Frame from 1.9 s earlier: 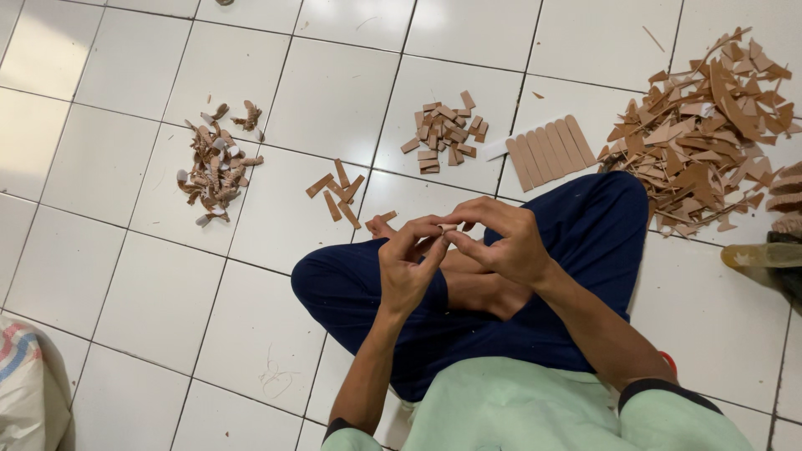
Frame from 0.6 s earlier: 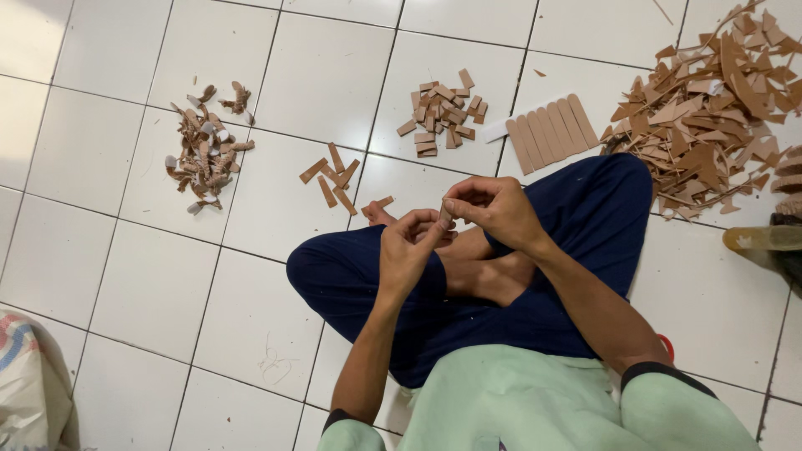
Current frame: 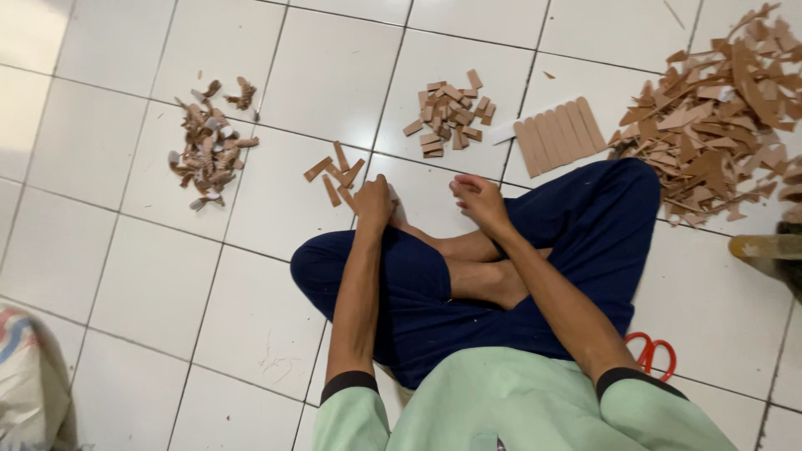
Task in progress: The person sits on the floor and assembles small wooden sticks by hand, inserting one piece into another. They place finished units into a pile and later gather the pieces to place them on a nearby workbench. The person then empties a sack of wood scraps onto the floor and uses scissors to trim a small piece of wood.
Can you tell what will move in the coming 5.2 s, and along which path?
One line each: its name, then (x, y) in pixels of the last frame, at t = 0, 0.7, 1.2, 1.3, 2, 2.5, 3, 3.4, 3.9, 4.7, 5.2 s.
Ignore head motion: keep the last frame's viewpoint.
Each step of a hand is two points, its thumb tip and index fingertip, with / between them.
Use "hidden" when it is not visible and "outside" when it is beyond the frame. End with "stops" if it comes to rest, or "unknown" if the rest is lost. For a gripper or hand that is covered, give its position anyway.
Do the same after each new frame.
small tan strip: (387, 197) (454, 186) (457, 206) (459, 210) (461, 226) (461, 216) (446, 210) hidden hidden hidden hidden
small tan strip: (353, 172) (353, 172) (353, 172) (353, 172) (353, 172) (353, 172) (353, 172) (356, 166) (398, 158) (477, 186) (487, 216)
left hand: (392, 200)/(382, 190) (448, 204)/(445, 191) (452, 218)/(450, 209) (451, 224)/(452, 215) (458, 235)/(448, 230) (458, 232)/(456, 218) (443, 210)/(448, 211) (361, 147)/(340, 142) (399, 158)/(397, 152) (476, 198)/(476, 190) (481, 227)/(481, 214)
right hand: (454, 186)/(455, 181) (458, 193)/(455, 182) (462, 209)/(459, 191) (460, 222)/(459, 201) (466, 219)/(462, 210) (461, 207)/(459, 200) (450, 199)/(448, 197) (463, 160)/(463, 151) (453, 178)/(452, 165) (481, 191)/(483, 180) (486, 220)/(489, 203)

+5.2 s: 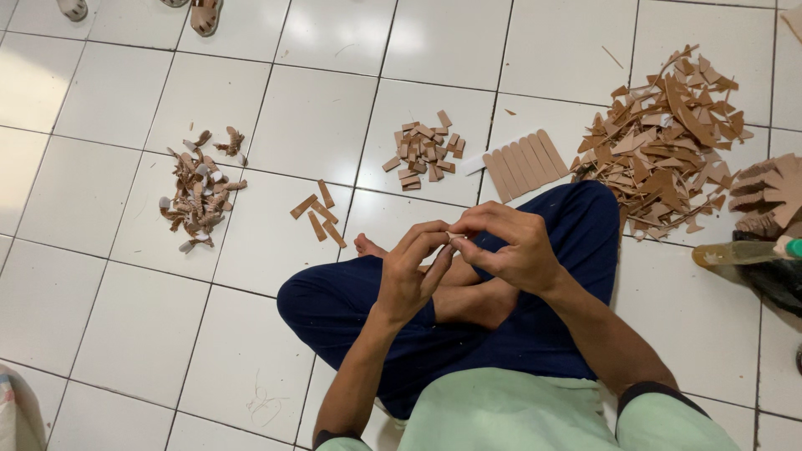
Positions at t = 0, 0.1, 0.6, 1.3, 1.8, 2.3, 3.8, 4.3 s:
small tan strip: (326, 193) (326, 193) (326, 193) (326, 193) (318, 188) (425, 175) (439, 224) (444, 217)
left hand: (452, 249)/(450, 237) (452, 250)/(452, 238) (455, 247)/(441, 221) (441, 232)/(444, 231) (332, 196)/(313, 177) (431, 198)/(425, 179) (444, 236)/(442, 224) (447, 240)/(432, 207)
right hand: (454, 242)/(455, 226) (455, 241)/(457, 226) (458, 221)/(453, 214) (450, 221)/(447, 214) (433, 183)/(442, 171) (442, 183)/(441, 171) (447, 231)/(447, 215) (453, 208)/(447, 202)

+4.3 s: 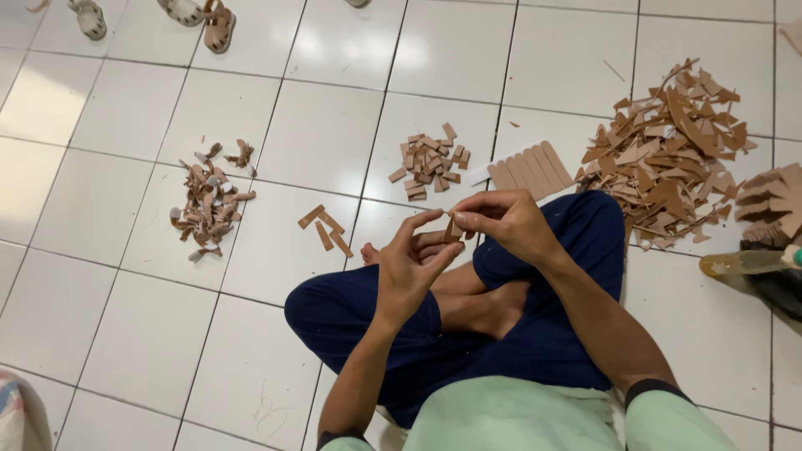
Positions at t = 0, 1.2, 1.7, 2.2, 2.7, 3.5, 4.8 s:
small tan strip: (311, 215) (285, 222) (292, 219) (272, 314) (297, 295) (363, 242) (392, 249)
left hand: (454, 250)/(439, 218) (321, 206)/(301, 199) (318, 210)/(312, 202) (318, 282)/(308, 265) (341, 267)/(329, 257) (388, 231)/(393, 223) (417, 246)/(413, 238)
right hand: (460, 219)/(454, 213) (448, 203)/(448, 196) (372, 221)/(368, 210) (316, 257)/(311, 246) (343, 236)/(340, 226) (407, 190)/(396, 176) (419, 238)/(417, 227)

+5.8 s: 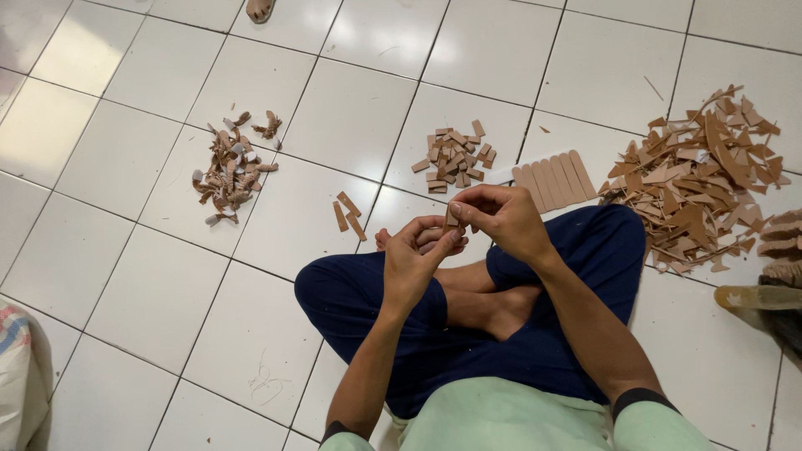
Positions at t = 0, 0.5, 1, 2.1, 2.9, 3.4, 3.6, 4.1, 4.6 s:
small tan strip: (454, 217) (451, 234) hidden hidden hidden hidden hidden hidden hidden
small tan strip: (348, 204) (348, 204) (355, 204) (438, 224) (455, 226) (459, 245) (459, 245) (466, 235) (462, 237)
left hand: (452, 233)/(450, 221) (436, 242)/(418, 231) (359, 205)/(360, 194) (435, 205)/(435, 201) (457, 240)/(457, 229) (462, 252)/(460, 247) (465, 255)/(464, 248) (464, 251)/(460, 233) (459, 244)/(460, 239)
right hand: (456, 208)/(451, 204) (450, 223)/(451, 223) (463, 233)/(465, 226) (451, 225)/(451, 211) (464, 234)/(464, 223) (462, 257)/(464, 235) (466, 253)/(466, 234) (471, 228)/(466, 221) (468, 231)/(463, 225)

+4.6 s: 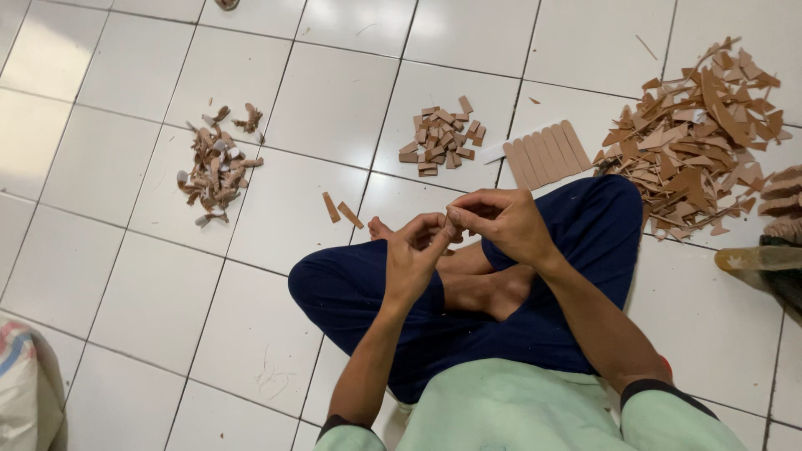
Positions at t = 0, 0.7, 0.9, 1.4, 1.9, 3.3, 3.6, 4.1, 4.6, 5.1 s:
small tan strip: (452, 220) (444, 172) stops
small tan strip: (351, 214) (363, 216) (359, 213) (359, 212) (397, 197) (453, 224) (451, 224) (456, 217) (443, 229) hidden
left hand: (450, 229)/(451, 222) (359, 218)/(354, 205) (368, 212)/(353, 199) (360, 197)/(352, 196) (394, 198)/(392, 191) (455, 235)/(452, 225) (456, 237)/(451, 228) (457, 236)/(452, 221) (441, 236)/(440, 233) (335, 198)/(326, 212)
right hand: (457, 215)/(452, 209) (459, 214)/(462, 203) (459, 222)/(457, 214) (445, 232)/(442, 226) (443, 226)/(440, 216) (457, 234)/(458, 215) (462, 226)/(461, 213) (458, 207)/(453, 201) (447, 219)/(444, 219) (456, 209)/(456, 203)

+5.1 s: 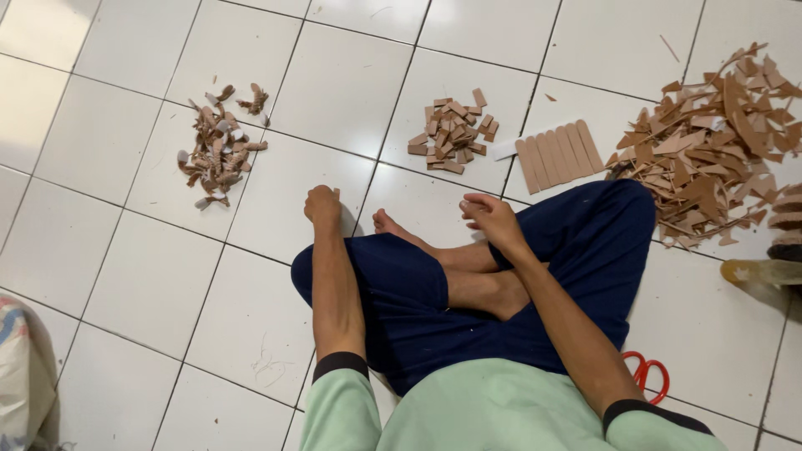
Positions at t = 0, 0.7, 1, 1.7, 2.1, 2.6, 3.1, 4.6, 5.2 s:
small tan strip: (333, 197) (463, 199) (472, 208) (476, 229) (477, 219) (470, 220) hidden hidden hidden
sheet of joined tan sticks: (559, 155) (559, 155) (559, 155) (559, 155) (559, 155) (559, 155) (559, 155) (379, 156) (316, 171)
left hand: (340, 186)/(331, 200) (455, 208)/(452, 195) (461, 217)/(461, 206) (468, 238)/(463, 229) (469, 236)/(465, 220) (462, 229)/(463, 221) (411, 209)/(404, 202) (370, 158)/(366, 165) (439, 135)/(430, 124)
right hand: (464, 205)/(464, 199) (463, 197)/(464, 184) (468, 211)/(472, 199) (471, 236)/(473, 219) (475, 206)/(469, 198) (469, 212)/(464, 203) (469, 200)/(482, 185) (441, 136)/(478, 90) (432, 176)/(459, 113)

